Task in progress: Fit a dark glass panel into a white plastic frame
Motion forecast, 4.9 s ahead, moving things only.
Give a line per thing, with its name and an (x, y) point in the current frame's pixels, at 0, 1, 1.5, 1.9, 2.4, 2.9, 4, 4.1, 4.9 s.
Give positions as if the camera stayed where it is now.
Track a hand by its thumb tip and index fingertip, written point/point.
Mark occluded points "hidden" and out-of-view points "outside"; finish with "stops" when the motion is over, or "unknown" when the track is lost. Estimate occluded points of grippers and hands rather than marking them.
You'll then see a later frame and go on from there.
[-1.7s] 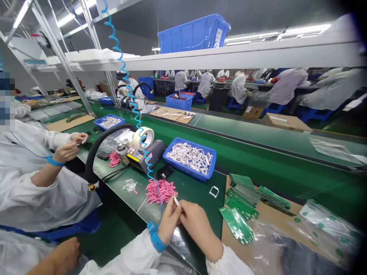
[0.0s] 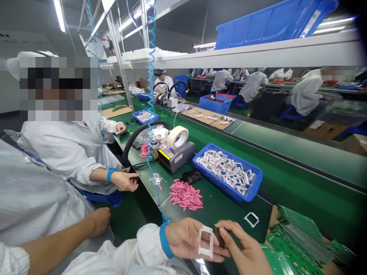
white plastic frame: (206, 241) (221, 267) (214, 247) (210, 236) (196, 224) (221, 261) outside outside outside
dark glass panel: (220, 235) (229, 248) (222, 238) (217, 230) (211, 221) hidden (248, 270) (248, 273) (242, 270)
left hand: (201, 245)/(217, 243) outside/(239, 268) (203, 267)/(230, 253) (206, 240)/(219, 236) (190, 224)/(203, 225) (218, 270)/(232, 266) outside outside outside
right hand: (219, 230)/(215, 230) (236, 241)/(235, 247) unknown

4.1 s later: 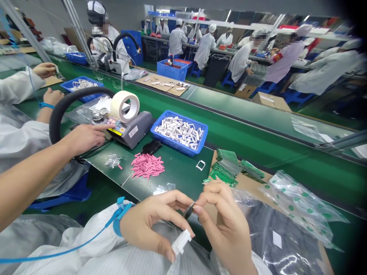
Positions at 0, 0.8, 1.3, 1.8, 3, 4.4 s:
white plastic frame: (181, 243) (177, 240) (177, 234) (176, 233) (165, 196) (161, 193)
dark glass panel: (189, 210) (186, 210) (184, 208) (182, 208) (188, 192) (161, 193)
bunch of green circuit boards: (213, 182) (213, 182) (213, 182) (213, 182) (213, 182) (219, 188)
left hand: outside/(202, 238) outside/(197, 238) (170, 271)/(194, 232) (168, 268)/(190, 234) (160, 196)/(181, 195) (156, 192)/(167, 188)
right hand: (195, 201)/(196, 207) (191, 203)/(193, 209) (190, 199)/(191, 208) (188, 199)/(188, 208) (192, 197)/(192, 185) (213, 174)/(214, 166)

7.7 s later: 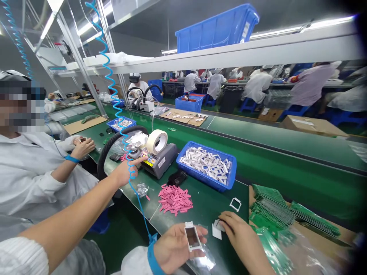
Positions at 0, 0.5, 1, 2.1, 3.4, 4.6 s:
white plastic frame: (193, 237) (199, 238) (204, 256) (182, 233) (205, 236) (191, 227)
dark glass panel: (193, 237) (199, 238) (204, 257) (182, 233) (205, 236) hidden
white backing plate: (218, 226) (219, 232) (216, 252) (196, 222) (230, 242) (190, 224)
white backing plate: (217, 232) (208, 215) stops
left hand: (188, 242)/(202, 232) (197, 241)/(213, 228) (202, 259)/(216, 252) (168, 200)/(182, 196) (206, 248)/(211, 224) (192, 228)/(196, 226)
right hand: (222, 221)/(216, 220) (220, 224)/(214, 227) (210, 233)/(203, 240) (203, 240)/(201, 250) (241, 259)/(234, 252) (198, 222)/(193, 220)

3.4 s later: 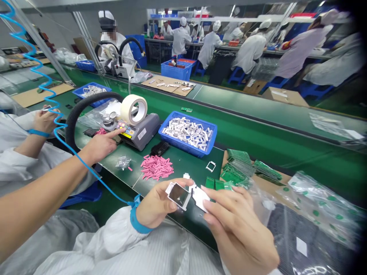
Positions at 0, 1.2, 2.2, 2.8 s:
white plastic frame: (178, 196) (170, 188) (164, 188) (171, 188)
white backing plate: (200, 198) (169, 186) (164, 187) (172, 187)
left hand: (178, 205)/(185, 185) (171, 189)/(174, 187) (159, 189)/(171, 181) (169, 189)/(179, 183)
right hand: (208, 209)/(202, 206) (176, 184)/(172, 183) (185, 167)/(182, 170) (182, 190)/(177, 197)

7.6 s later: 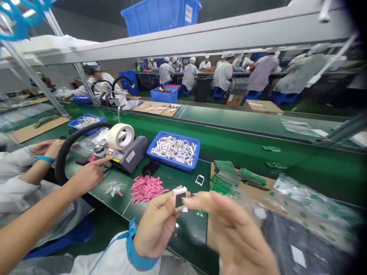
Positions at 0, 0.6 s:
right hand: (224, 260)/(211, 196) (206, 230)/(215, 203)

